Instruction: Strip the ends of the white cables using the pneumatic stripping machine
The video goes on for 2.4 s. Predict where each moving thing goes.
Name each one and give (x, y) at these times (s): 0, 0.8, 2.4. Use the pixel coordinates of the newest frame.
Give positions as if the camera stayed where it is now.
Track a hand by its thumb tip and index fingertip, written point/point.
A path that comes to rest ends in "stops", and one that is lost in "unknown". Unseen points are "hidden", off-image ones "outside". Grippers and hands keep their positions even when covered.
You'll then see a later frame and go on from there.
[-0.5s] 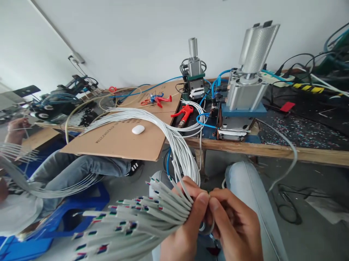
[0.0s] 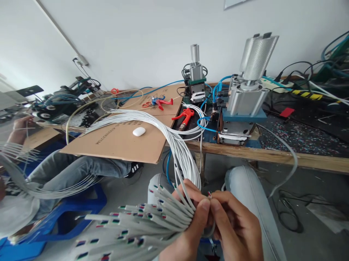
left hand: (201, 195)/(200, 209) (200, 193)/(200, 199) (198, 195)/(200, 203)
right hand: (211, 197)/(200, 213) (209, 198)/(198, 205) (208, 206)/(205, 211)

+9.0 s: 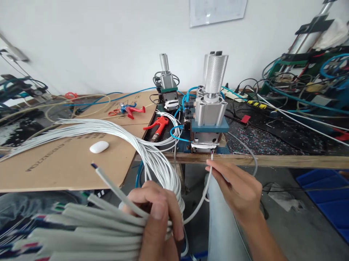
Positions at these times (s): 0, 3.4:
right hand: (212, 167)/(207, 163) (162, 222)/(130, 208)

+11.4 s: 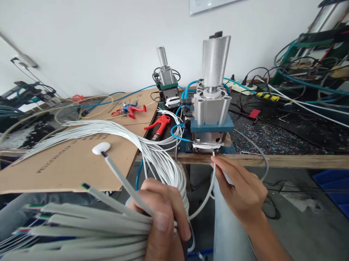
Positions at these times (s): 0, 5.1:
right hand: (217, 164)/(213, 160) outside

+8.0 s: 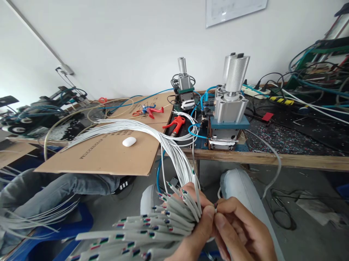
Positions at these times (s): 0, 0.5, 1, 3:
bundle of white cables: (180, 216) (185, 212) (189, 197) hidden
single white cable: (214, 216) (219, 213) (230, 214) (226, 172)
left hand: (211, 202)/(212, 214) (217, 199)/(214, 204) (214, 185)/(212, 195) unknown

